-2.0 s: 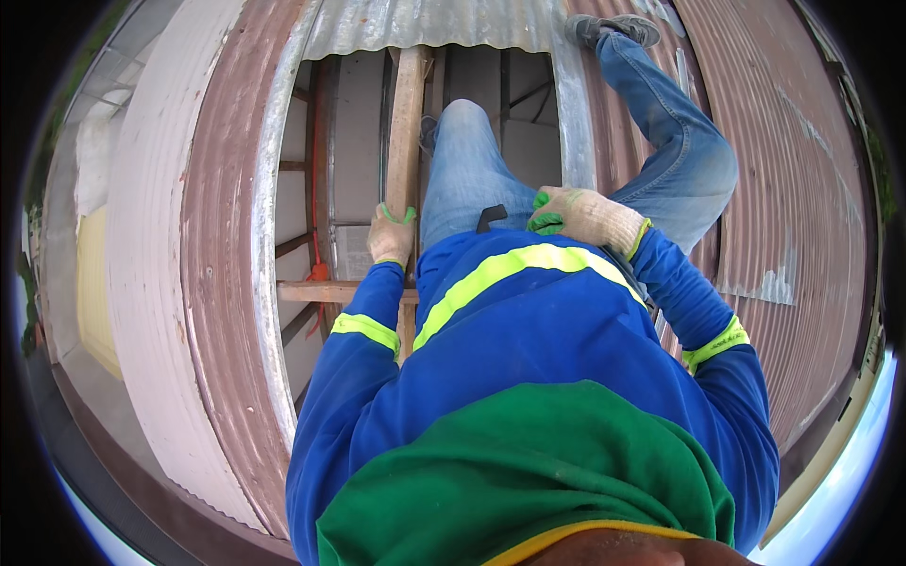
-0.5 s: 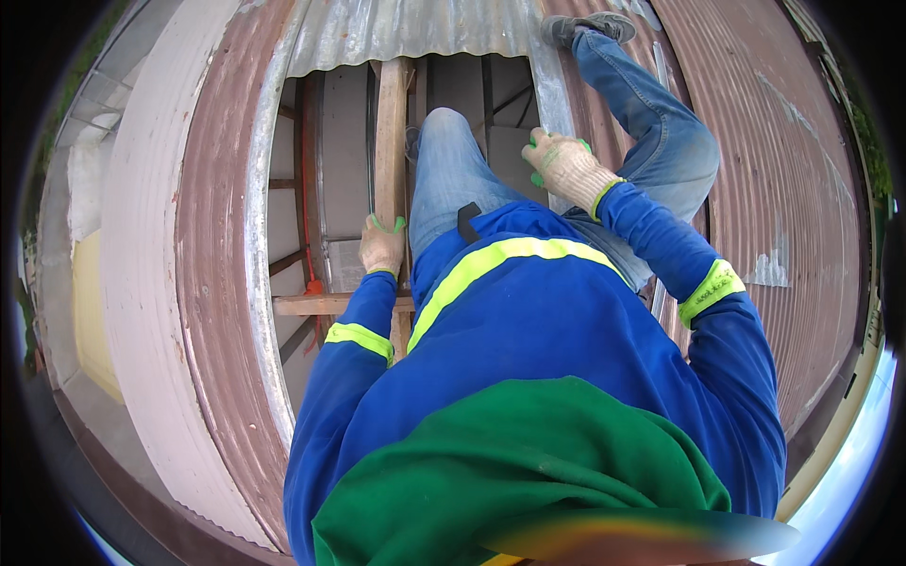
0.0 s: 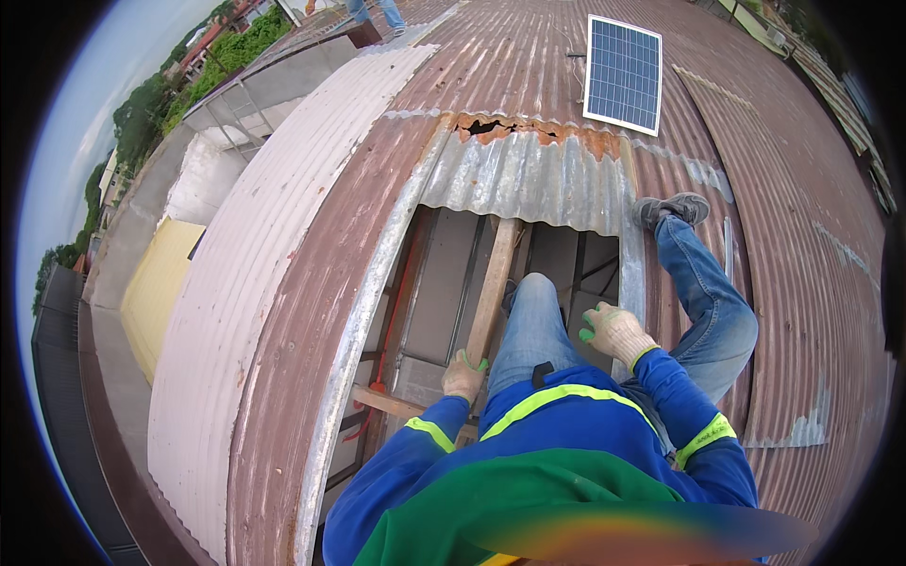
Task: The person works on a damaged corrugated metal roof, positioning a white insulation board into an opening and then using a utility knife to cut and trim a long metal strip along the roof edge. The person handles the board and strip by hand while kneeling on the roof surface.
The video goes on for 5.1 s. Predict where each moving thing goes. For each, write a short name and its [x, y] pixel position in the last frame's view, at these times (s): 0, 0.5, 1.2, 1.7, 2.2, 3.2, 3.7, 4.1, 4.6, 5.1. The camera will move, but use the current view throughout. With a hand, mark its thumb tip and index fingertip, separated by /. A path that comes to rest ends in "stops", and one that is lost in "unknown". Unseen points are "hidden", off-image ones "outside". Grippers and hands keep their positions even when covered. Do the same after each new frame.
left hand: [487, 361]/[462, 352] [487, 361]/[461, 348] [647, 287]/[645, 254] [751, 465]/[789, 436] [739, 373]/[770, 354] [484, 366]/[462, 359] [486, 366]/[462, 359] [485, 364]/[463, 358] [483, 365]/[457, 350] [481, 367]/[460, 358]
right hand: [586, 333]/[594, 322] [601, 341]/[603, 327] [602, 339]/[605, 327] [602, 260]/[604, 244] [591, 328]/[589, 311] [730, 277]/[732, 275] stops

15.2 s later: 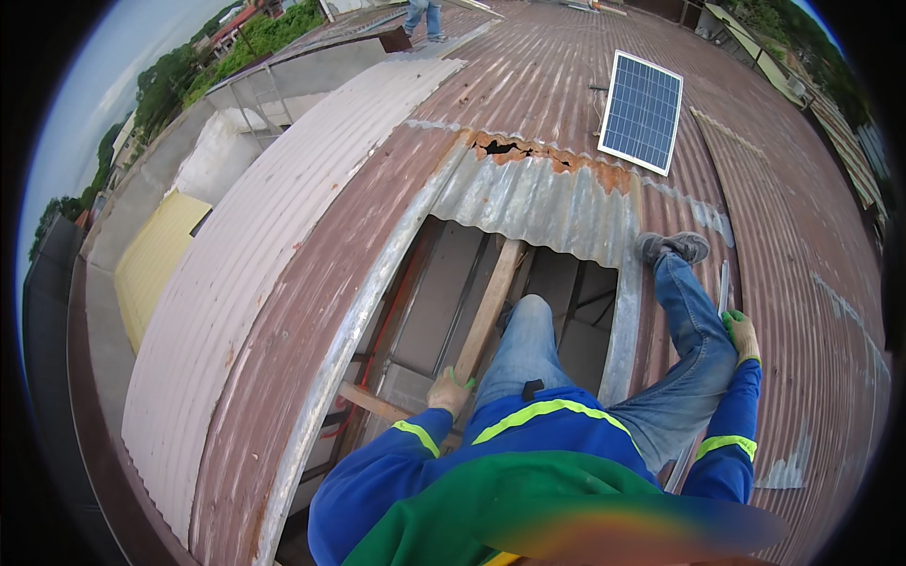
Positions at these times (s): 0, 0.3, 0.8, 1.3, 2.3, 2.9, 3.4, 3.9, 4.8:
white insulation boards tied with yellow rope: [474, 7] [474, 7] [474, 7] [474, 7] [474, 7] [474, 7] [474, 7] [474, 7] [480, 161]
left hand: [473, 381]/[452, 370] [470, 384]/[448, 373] [470, 383]/[448, 373] [470, 383]/[447, 370] [468, 384]/[445, 372] [468, 385]/[443, 371] [467, 382]/[443, 366] [416, 247]/[402, 241] [402, 183]/[383, 192]
right hand: [725, 315]/[723, 315] [721, 315]/[720, 315] [721, 316]/[720, 314] [726, 317]/[725, 316] [725, 318]/[723, 316] [724, 317]/[722, 317] [723, 314]/[721, 313] [722, 320]/[725, 314] [700, 297]/[701, 283]

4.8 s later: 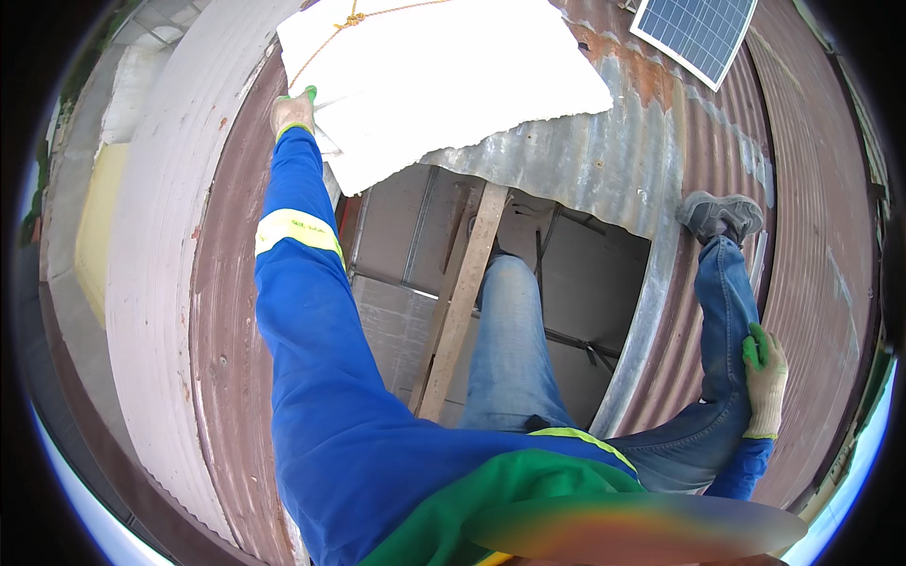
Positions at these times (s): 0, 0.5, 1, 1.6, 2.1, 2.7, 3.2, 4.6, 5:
white insulation boards tied with yellow rope: [442, 78] [433, 87] [435, 94] [411, 102] [427, 110] [462, 103] [484, 101] [507, 112] [518, 112]
left hand: [315, 89]/[291, 106] [330, 104]/[284, 96] [304, 103]/[294, 102] [310, 111]/[294, 108] [403, 151]/[388, 139] [449, 174]/[437, 164] [380, 138]/[370, 137] [449, 166]/[391, 118] [486, 190]/[464, 152]
right hand: [752, 348]/[759, 326] [750, 343]/[756, 323] [746, 338]/[752, 316] [726, 328]/[733, 302] [529, 189]/[511, 187] [557, 183]/[544, 181] [599, 200]/[587, 200] [633, 234]/[622, 235] [660, 216]/[653, 219]

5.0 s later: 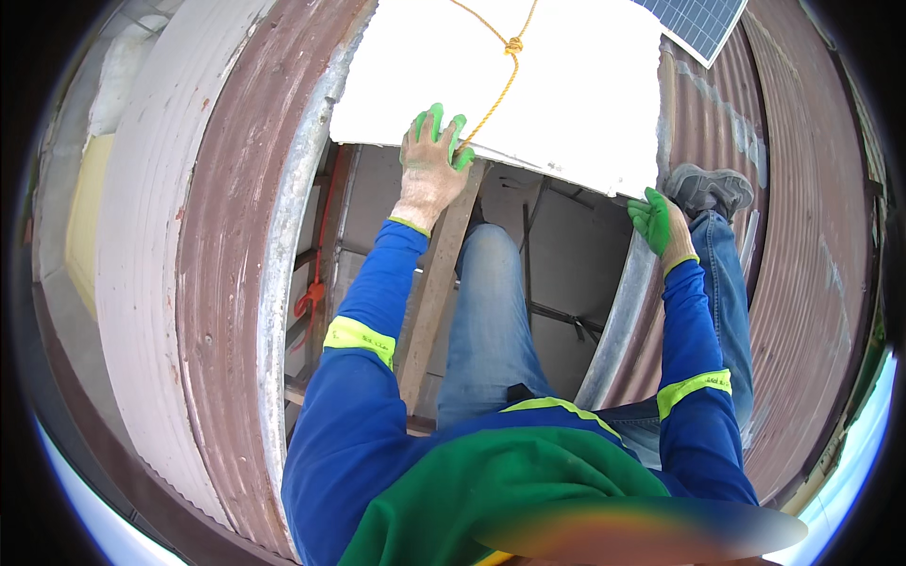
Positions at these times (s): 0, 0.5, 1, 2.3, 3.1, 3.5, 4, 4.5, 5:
white insulation boards tied with yellow rope: [503, 78] [508, 72] [488, 122] [499, 159] [499, 159] [499, 159] [499, 159] [499, 159] [516, 93]
small speckled white board piece: hidden hidden [673, 181] [642, 386] [546, 258] [570, 225] hidden hidden hidden
left hand: [470, 156]/[447, 118] [428, 122]/[423, 103] [487, 174]/[452, 135] [618, 333]/[610, 317] [550, 266]/[542, 257] [581, 237]/[573, 230] [563, 271]/[556, 263] [563, 129]/[524, 105] [569, 149]/[536, 133]
right hand: [651, 190]/[643, 193] [545, 127]/[570, 138] [739, 176]/[730, 167] [696, 357]/[710, 334] [589, 308]/[593, 289] [606, 364]/[611, 343] [605, 365]/[609, 344] [623, 239]/[640, 211] [652, 155]/[651, 156]

